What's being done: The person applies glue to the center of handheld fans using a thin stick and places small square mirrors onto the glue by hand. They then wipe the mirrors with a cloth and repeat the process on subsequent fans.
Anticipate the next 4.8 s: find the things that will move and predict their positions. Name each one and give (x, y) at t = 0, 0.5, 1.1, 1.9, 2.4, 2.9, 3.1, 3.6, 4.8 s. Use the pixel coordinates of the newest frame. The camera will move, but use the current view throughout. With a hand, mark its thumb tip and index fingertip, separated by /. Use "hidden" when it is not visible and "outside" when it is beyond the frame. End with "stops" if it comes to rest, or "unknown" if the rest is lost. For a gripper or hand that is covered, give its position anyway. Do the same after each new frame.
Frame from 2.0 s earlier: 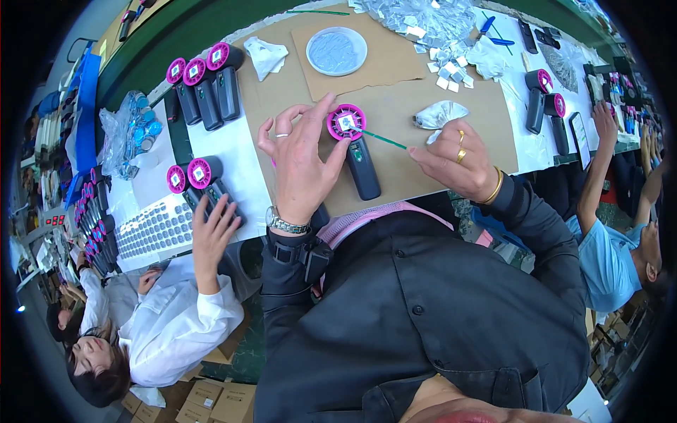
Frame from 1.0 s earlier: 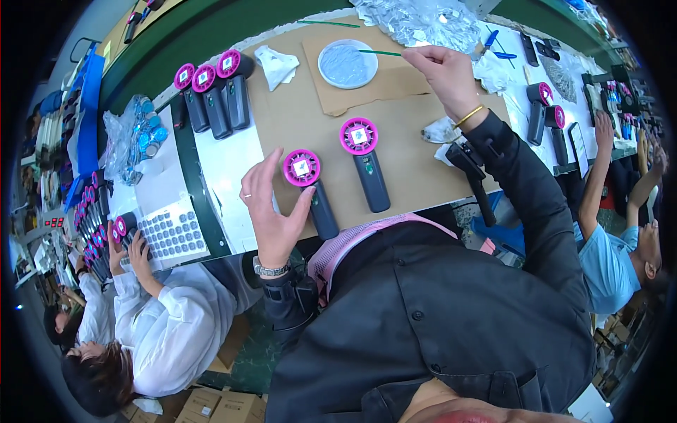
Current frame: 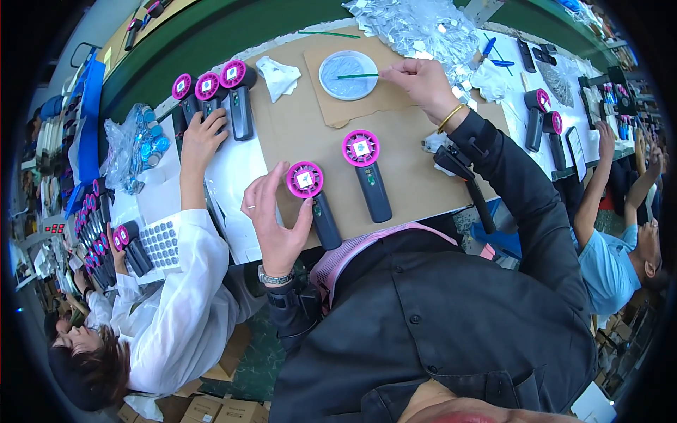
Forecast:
thin green glue brush: (359, 76) (370, 73) (366, 112) (336, 189) (341, 189) (344, 182) (359, 175) (345, 157) (375, 85)
right hand: (382, 74)/(382, 74) (399, 72)/(396, 79) (409, 118)/(401, 115) (386, 202)/(361, 199) (385, 202)/(368, 201) (380, 189)/(373, 181) (379, 186)/(373, 175) (385, 158)/(378, 156) (482, 142)/(482, 131)

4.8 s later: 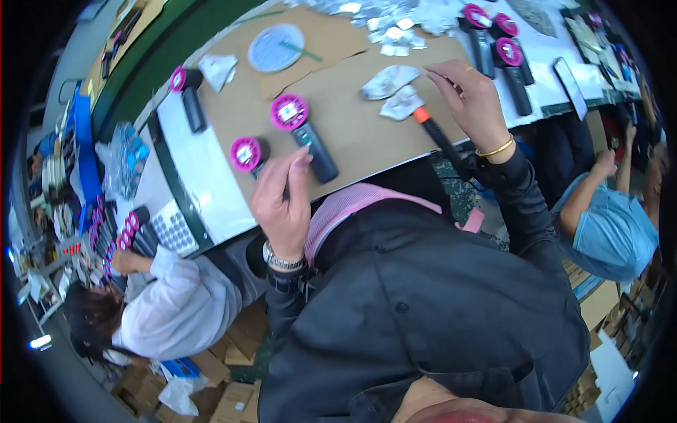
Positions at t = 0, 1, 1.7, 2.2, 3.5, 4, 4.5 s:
black and pink handheld fan: (303, 135) (303, 135) (303, 135) (303, 135) (307, 132) (205, 184) (197, 190)
white wiping cloth: hidden (393, 168) (391, 165) (377, 153) (376, 129) (355, 158) (333, 149)
left hand: (297, 159)/(302, 149) (392, 166)/(392, 153) (387, 161)/(385, 160) (303, 173)/(270, 166) (336, 142)/(270, 122) (222, 191)/(175, 195) (333, 153)/(325, 132)
right hand: (431, 79)/(431, 67) (394, 185)/(387, 177) (396, 174)/(389, 146) (401, 127)/(394, 111) (404, 128)/(404, 103) (382, 146)/(378, 135) (337, 159)/(334, 148)

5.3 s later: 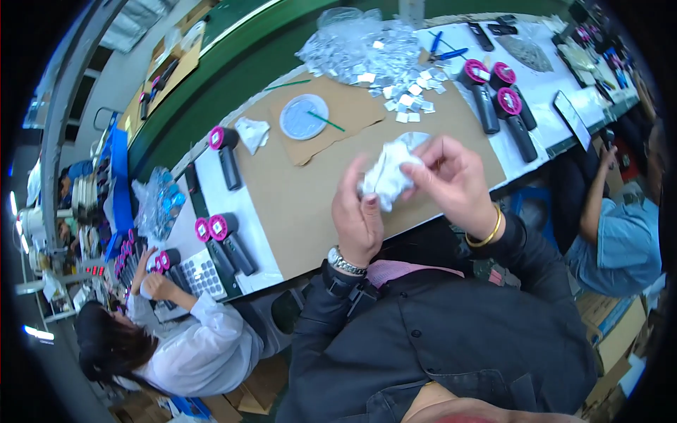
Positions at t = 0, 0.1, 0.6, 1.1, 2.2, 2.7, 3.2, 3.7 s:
black and pink handheld fan: (481, 93) (481, 93) (481, 93) (481, 93) (353, 178) (314, 214) stops
black and pink handheld fan: (515, 123) (515, 123) (518, 125) (510, 123) (398, 174) (342, 196) (337, 193) (334, 197)
white wiping cloth: (388, 173) (402, 128) hidden hidden hidden hidden hidden hidden
hammer with cloth-wrapped head: (433, 175) (433, 175) (433, 175) (433, 175) (433, 175) (433, 175) (451, 158) (468, 137)
left hand: (366, 183)/(364, 165) (359, 174)/(352, 149) (406, 154)/(402, 147) (475, 107)/(452, 94) (350, 181)/(348, 172) (317, 216)/(315, 215) (381, 224)/(376, 196) (368, 237)/(366, 209)
right hand: (405, 171)/(412, 166) (423, 127)/(428, 124) (521, 133)/(530, 130) (506, 140)/(523, 127) (398, 199)/(408, 157) (363, 208)/(364, 174) (454, 169)/(456, 152) (503, 96)/(517, 85)

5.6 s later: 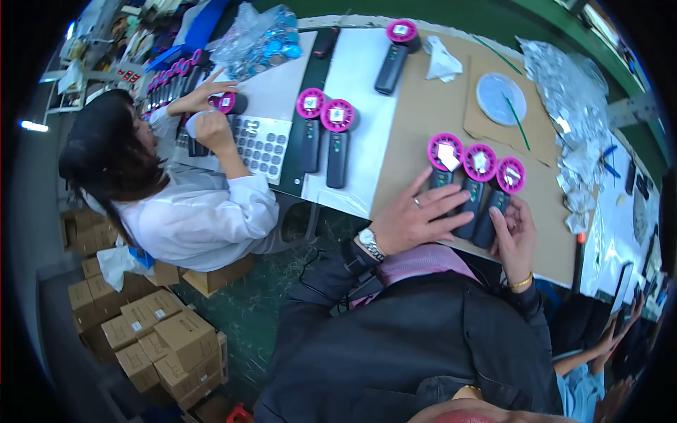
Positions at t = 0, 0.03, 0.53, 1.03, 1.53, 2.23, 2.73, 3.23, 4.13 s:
thin green glue brush: (517, 122) (517, 122) (517, 122) (517, 122) (517, 122) (517, 122) (517, 122) (517, 122) (522, 109)
black and pink handheld fan: (442, 178) (442, 177) (439, 174) (440, 175) (440, 176) (441, 177) (440, 179) (445, 177) (485, 175)
black and pink handheld fan: (473, 189) (473, 190) (471, 192) (470, 192) (468, 191) (470, 188) (469, 188) (456, 184) (470, 190)
right hand: (492, 212)/(501, 196) (494, 211)/(503, 196) (491, 213)/(502, 196) (491, 213)/(501, 197) (490, 211)/(500, 194) (491, 209)/(499, 193) (489, 208)/(500, 192) (511, 203)/(521, 188) (532, 124)/(533, 122)

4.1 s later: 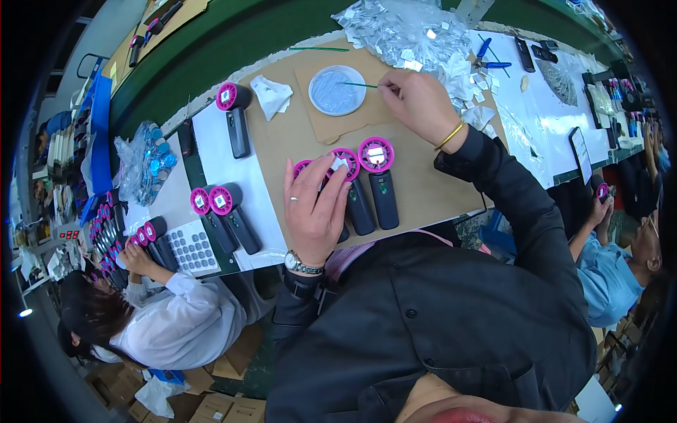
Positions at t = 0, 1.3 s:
thin green glue brush: (362, 85) (370, 96)

